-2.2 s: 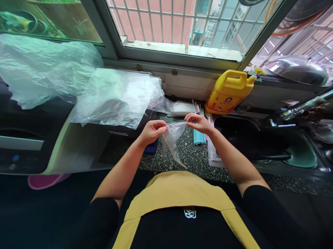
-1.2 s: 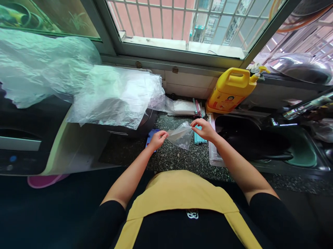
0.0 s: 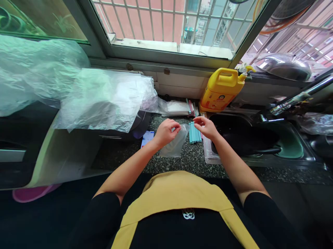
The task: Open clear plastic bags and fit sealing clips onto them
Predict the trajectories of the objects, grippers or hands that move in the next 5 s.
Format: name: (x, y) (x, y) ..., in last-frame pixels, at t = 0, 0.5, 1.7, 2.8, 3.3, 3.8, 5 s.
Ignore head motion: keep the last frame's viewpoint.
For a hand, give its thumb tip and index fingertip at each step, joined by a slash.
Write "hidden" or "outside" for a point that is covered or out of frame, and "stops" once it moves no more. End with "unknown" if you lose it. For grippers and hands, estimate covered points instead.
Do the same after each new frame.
small clear plastic bag: (175, 143) (173, 145) (176, 135) (178, 131) (186, 126) (186, 126) (169, 121)
left hand: (180, 128)/(181, 131) (176, 126)/(176, 129) (176, 122)/(176, 126) (172, 127)/(170, 125) (171, 127)/(170, 123) (175, 119)/(171, 120) (168, 114)/(164, 115)
right hand: (191, 126)/(191, 124) (187, 127)/(188, 132) (181, 129)/(183, 129) (185, 121)/(186, 124) (196, 118)/(198, 120) (200, 118)/(202, 119) (179, 114)/(178, 107)

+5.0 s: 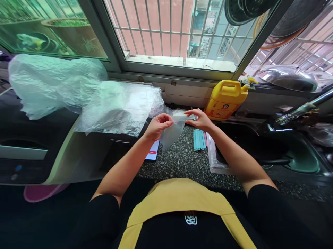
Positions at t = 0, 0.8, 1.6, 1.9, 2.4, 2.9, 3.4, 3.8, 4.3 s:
small clear plastic bag: (174, 128) (180, 130) (179, 126) (179, 127) (180, 130) (185, 127) (186, 126) (186, 127) (185, 130)
left hand: (174, 121)/(170, 122) (173, 122)/(169, 119) (171, 116)/(167, 119) (170, 117)/(166, 118) (180, 118)/(179, 109) (193, 114)/(191, 117) (189, 114)/(188, 115) (187, 115)/(186, 116) (189, 118)/(187, 119)
right hand: (184, 121)/(183, 115) (192, 122)/(192, 124) (193, 124)/(194, 121) (192, 125)/(193, 125) (189, 126)/(192, 129) (188, 134)/(189, 132) (192, 139)/(191, 141) (195, 140)/(194, 144) (196, 133)/(195, 128)

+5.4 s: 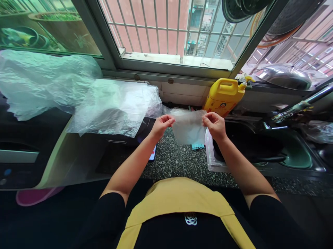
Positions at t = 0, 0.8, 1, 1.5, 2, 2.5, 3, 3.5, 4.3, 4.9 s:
small clear plastic bag: (188, 127) (184, 123) (184, 123) (185, 123) (188, 125) (192, 118) (183, 122) (182, 124) (182, 127) (179, 129)
left hand: (176, 119)/(173, 122) (180, 120)/(176, 124) (180, 121)/(177, 124) (180, 119)/(178, 118) (190, 112)/(189, 115) (190, 107)/(189, 108) (179, 108)/(179, 111) (182, 112)/(181, 115) (170, 130)/(166, 121) (166, 132)/(167, 127)
right hand: (201, 116)/(203, 119) (192, 118)/(195, 120) (192, 117)/(195, 119) (193, 116)/(195, 119) (191, 122)/(194, 116) (187, 128)/(188, 123) (193, 128)/(193, 125) (188, 122)/(188, 124) (193, 123)/(193, 128) (191, 126)/(191, 130)

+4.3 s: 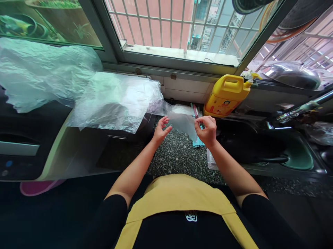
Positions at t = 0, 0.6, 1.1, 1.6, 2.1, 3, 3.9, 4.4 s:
small clear plastic bag: (184, 124) (181, 126) (181, 128) (183, 130) (190, 132) (186, 132) (184, 124) (188, 126)
left hand: (171, 127)/(167, 118) (168, 128)/(168, 124) (157, 144)/(155, 138) (167, 138)/(163, 128) (183, 128)/(182, 130) (183, 123)/(182, 125) (174, 120)/(172, 122) (186, 118)/(186, 119)
right hand: (196, 121)/(196, 125) (194, 124)/(193, 127) (194, 125)/(194, 129) (196, 127)/(196, 131) (199, 128)/(199, 132) (189, 129)/(190, 131) (195, 121)/(195, 125) (199, 119)/(198, 122)

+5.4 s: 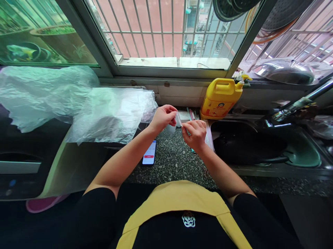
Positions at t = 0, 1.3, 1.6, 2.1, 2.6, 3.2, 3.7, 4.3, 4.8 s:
small clear plastic bag: (176, 122) (177, 124) (177, 126) (178, 128) (178, 133) (179, 134) (179, 135) stops
left hand: (178, 113)/(177, 112) (176, 113)/(178, 111) (174, 115)/(177, 113) (175, 114)/(178, 112) (182, 119)/(177, 123) (180, 130)/(177, 133) (180, 133)/(177, 137) (176, 136)/(177, 139) (177, 139)/(179, 141)
right hand: (182, 126)/(180, 127) (178, 125)/(180, 124) (183, 122)/(182, 127) (187, 123)/(186, 128) (185, 126)/(188, 121) (190, 122)/(191, 124) (183, 118)/(184, 121) (182, 115)/(184, 116) (182, 116)/(183, 119)

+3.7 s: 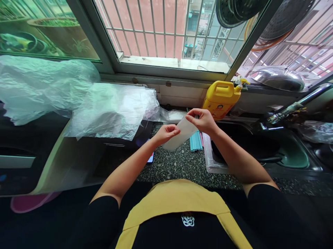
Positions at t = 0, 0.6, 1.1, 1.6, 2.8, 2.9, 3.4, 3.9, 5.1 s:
small clear plastic bag: (181, 133) (181, 132) (182, 135) (177, 130) (182, 144) (183, 147) (181, 152) (179, 150) (182, 144)
left hand: (182, 131)/(178, 135) (177, 134)/(177, 138) (179, 137)/(180, 139) (180, 123)/(179, 125) (183, 135)/(182, 138) (184, 137)/(182, 139) (183, 144)/(180, 147) (179, 143)/(176, 147) (181, 140)/(178, 144)
right hand: (186, 116)/(186, 120) (185, 114)/(186, 115) (184, 114)/(185, 118) (178, 120)/(180, 118) (191, 135)/(193, 138) (191, 137)/(193, 140) (187, 144)/(189, 148) (201, 140)/(202, 142) (200, 132)/(200, 134)

